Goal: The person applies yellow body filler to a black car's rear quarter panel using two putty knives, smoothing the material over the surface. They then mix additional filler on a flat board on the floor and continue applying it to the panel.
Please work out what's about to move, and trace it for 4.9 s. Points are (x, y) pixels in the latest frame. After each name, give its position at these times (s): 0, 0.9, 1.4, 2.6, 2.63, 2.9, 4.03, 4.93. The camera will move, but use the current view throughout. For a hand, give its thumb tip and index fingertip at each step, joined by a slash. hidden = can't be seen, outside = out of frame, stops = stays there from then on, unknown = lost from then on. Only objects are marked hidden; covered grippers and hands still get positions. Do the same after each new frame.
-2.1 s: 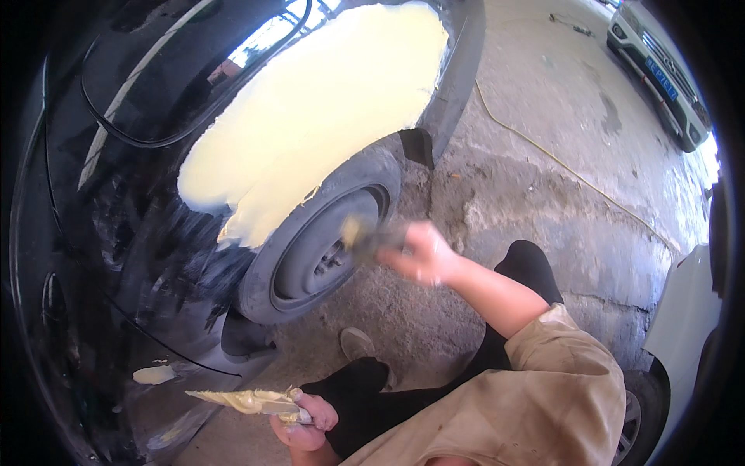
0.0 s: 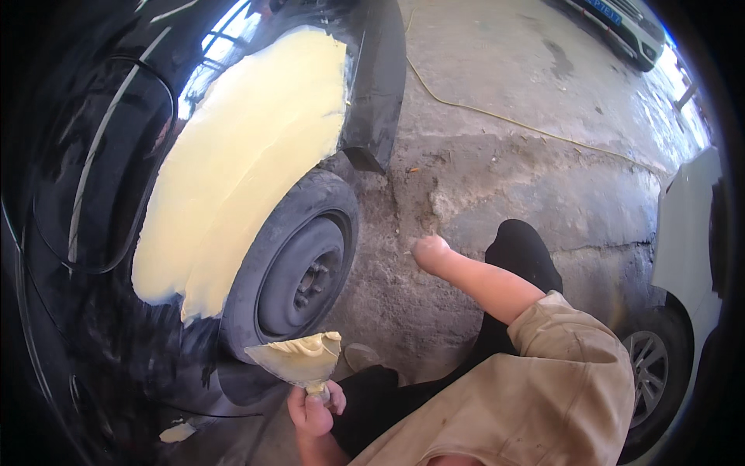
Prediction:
rectangular metal filler spreader: hidden (413, 308) (399, 251) (393, 214) (398, 204) (406, 169) (358, 151) (351, 218)
wide putty knife with handle: (300, 359) (351, 328) (338, 344) (321, 336) (323, 332) (331, 314) (309, 289) (298, 285)
left hand: (306, 397)/(324, 377) (343, 367)/(358, 363) (324, 386)/(357, 372) (311, 373)/(342, 355) (312, 368)/(343, 352) (320, 340)/(339, 348) (310, 319)/(330, 299) (295, 310)/(329, 300)
right hand: (423, 269)/(422, 264) (411, 303)/(390, 301) (405, 244)/(389, 246) (399, 220)/(387, 215) (409, 202)/(394, 201) (415, 170)/(407, 166) (361, 160)/(359, 143) (383, 240)/(365, 229)

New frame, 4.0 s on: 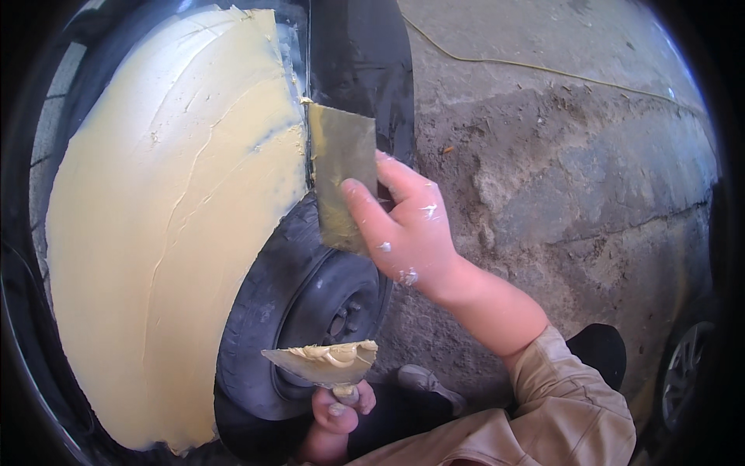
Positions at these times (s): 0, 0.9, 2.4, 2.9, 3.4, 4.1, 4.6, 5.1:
rectangular metal filler spreader: (343, 175) (345, 308) (344, 358) (344, 65) (326, 54) (339, 51) (322, 69) (296, 101)
wide putty knife with handle: (326, 365) (311, 362) (288, 342) (300, 339) (300, 333) (310, 336) (305, 335) (310, 333)
left hand: (327, 410)/(357, 365) (310, 398)/(354, 370) (364, 370)/(332, 353) (366, 369)/(345, 369) (364, 367)/(342, 366) (370, 370)/(351, 371) stops
right hand: (350, 191)/(342, 160) (404, 329)/(368, 329) (383, 342)/(350, 328) (347, 54)/(347, 58) (323, 43)/(332, 39) (345, 44)/(342, 44) (319, 64)/(318, 51) (302, 111)/(300, 66)

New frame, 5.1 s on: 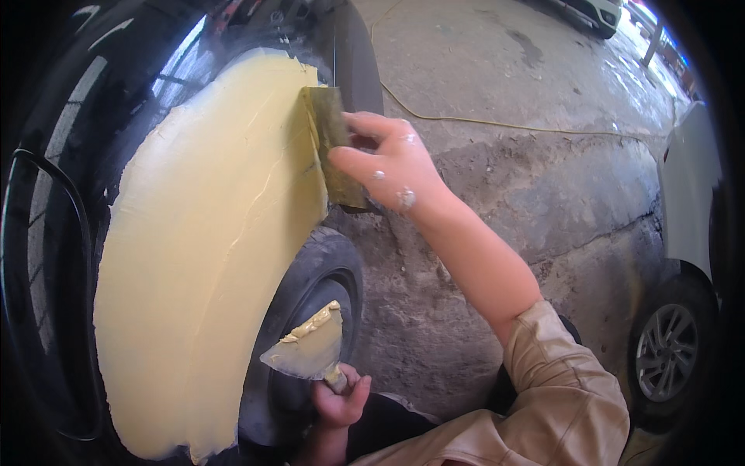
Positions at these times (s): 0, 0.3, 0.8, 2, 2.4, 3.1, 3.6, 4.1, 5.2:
rectangular metal filler spreader: (332, 144) (359, 139) (334, 147) (338, 103) (325, 101) (321, 90) (267, 76) (219, 146) (316, 102)
right hand: (340, 152)/(334, 118) (363, 138)/(354, 122) (333, 149)/(337, 122) (336, 107)/(335, 91) (339, 104)/(331, 82) (324, 95)/(322, 66) (283, 99)/(269, 62) (275, 167)/(226, 125) (327, 125)/(321, 90)

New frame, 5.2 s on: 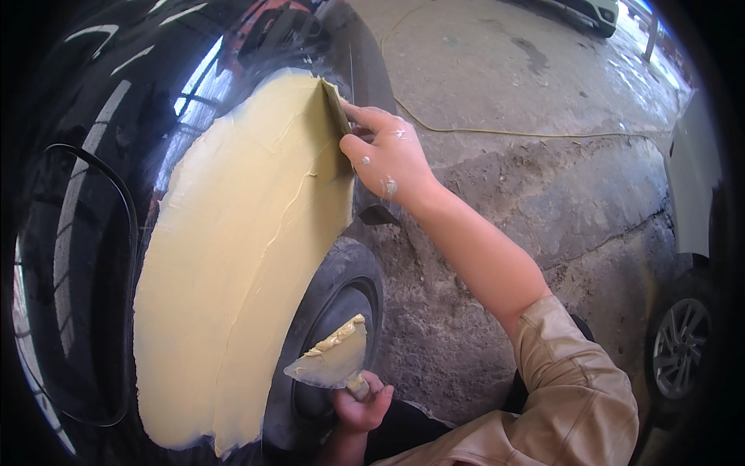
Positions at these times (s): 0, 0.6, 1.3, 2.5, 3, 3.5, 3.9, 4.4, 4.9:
rectangular metal filler spreader: (338, 119) (293, 143) (243, 225) outside outside (376, 401) (417, 439) (430, 163) (371, 121)
wide putty knife with handle: (332, 359) (342, 362) (352, 402) outside (356, 459) (367, 456) (397, 433) (411, 402) (390, 415)
left hand: (391, 388)/(370, 383) (393, 391)/(373, 383) (400, 410)/(373, 386) outside outside outside (401, 457)/(393, 447) (405, 447)/(395, 436) (397, 448)/(385, 439)
right hand: (349, 140)/(341, 108) (324, 187)/(294, 135) (294, 269)/(238, 204) outside outside (397, 412)/(377, 401) (438, 434)/(408, 432) (458, 186)/(429, 161) (378, 121)/(378, 119)

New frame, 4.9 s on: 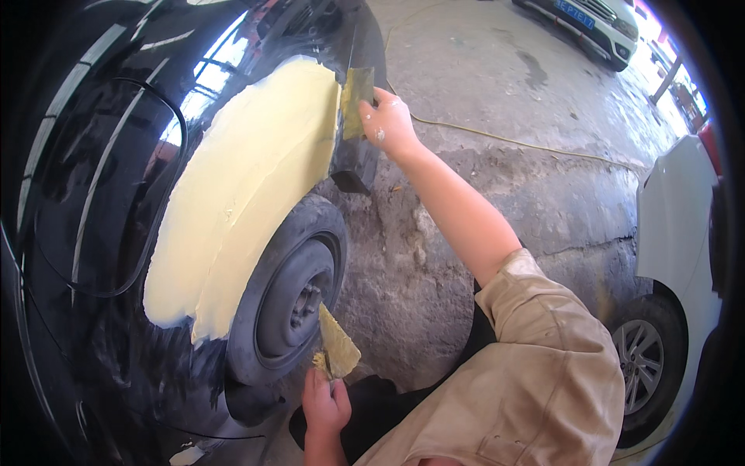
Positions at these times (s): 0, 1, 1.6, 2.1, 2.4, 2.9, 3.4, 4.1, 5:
rectangular metal filler spreader: (357, 103) (309, 116) (284, 164) (349, 100) (339, 96) (319, 92) (278, 104) (213, 173) (177, 283)
wide putty knife with handle: (336, 346) (339, 369) (339, 367) (335, 368) (331, 370) (338, 373) (342, 374) (340, 385) (340, 417)
left hand: (340, 379)/(330, 368) (341, 396)/(327, 378) (343, 392)/(328, 373) (342, 395)/(329, 378) (341, 396)/(327, 379) (344, 399)/(333, 386) (345, 397)/(329, 380) (344, 399)/(322, 381) (345, 411)/(339, 409)
right hand: (363, 103)/(364, 102) (315, 142)/(311, 112) (312, 187)/(300, 160) (352, 102)/(350, 95) (340, 101)/(340, 87) (322, 109)/(321, 86) (289, 137)/(281, 103) (249, 214)/(226, 173) (230, 306)/(187, 276)

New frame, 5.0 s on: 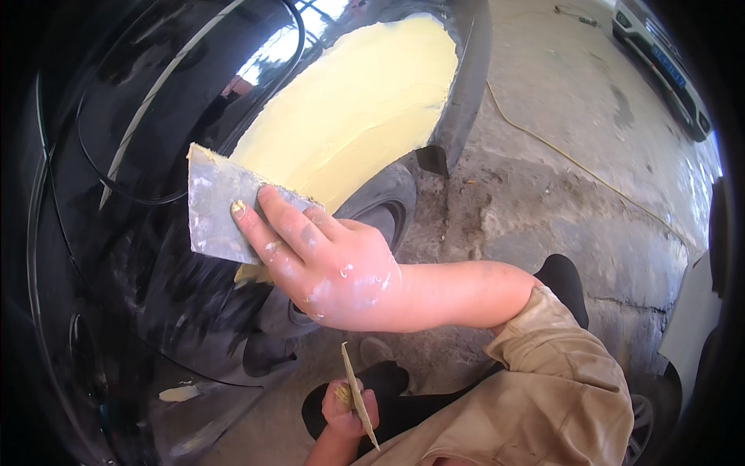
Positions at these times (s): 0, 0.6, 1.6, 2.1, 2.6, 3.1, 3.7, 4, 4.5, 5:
rectangular metal filler spreader: (239, 210) (302, 274) (429, 199) (457, 103) (447, 104) (435, 105) (402, 113) (378, 127) (327, 173) (283, 220)
wide putty knife with handle: (357, 396) (307, 382) (319, 358) (313, 357) (307, 362) (308, 367) (313, 368) (317, 366) (321, 369) (328, 380)
left hand: (365, 391)/(360, 388) (344, 399)/(346, 379) (329, 386)/(330, 358) (327, 388)/(325, 359) (322, 392)/(327, 365) (322, 396)/(325, 369) (329, 399)/(313, 365) (334, 398)/(319, 365) (335, 396)/(334, 374) (339, 403)/(337, 373)
right hand: (293, 252)/(255, 204) (349, 295)/(334, 285) (450, 227)/(442, 212) (460, 114)/(459, 99) (445, 120)/(449, 97) (432, 132)/(436, 103) (405, 154)/(402, 111) (388, 177)/(382, 127) (350, 223)/(334, 168) (328, 268)/(291, 213)

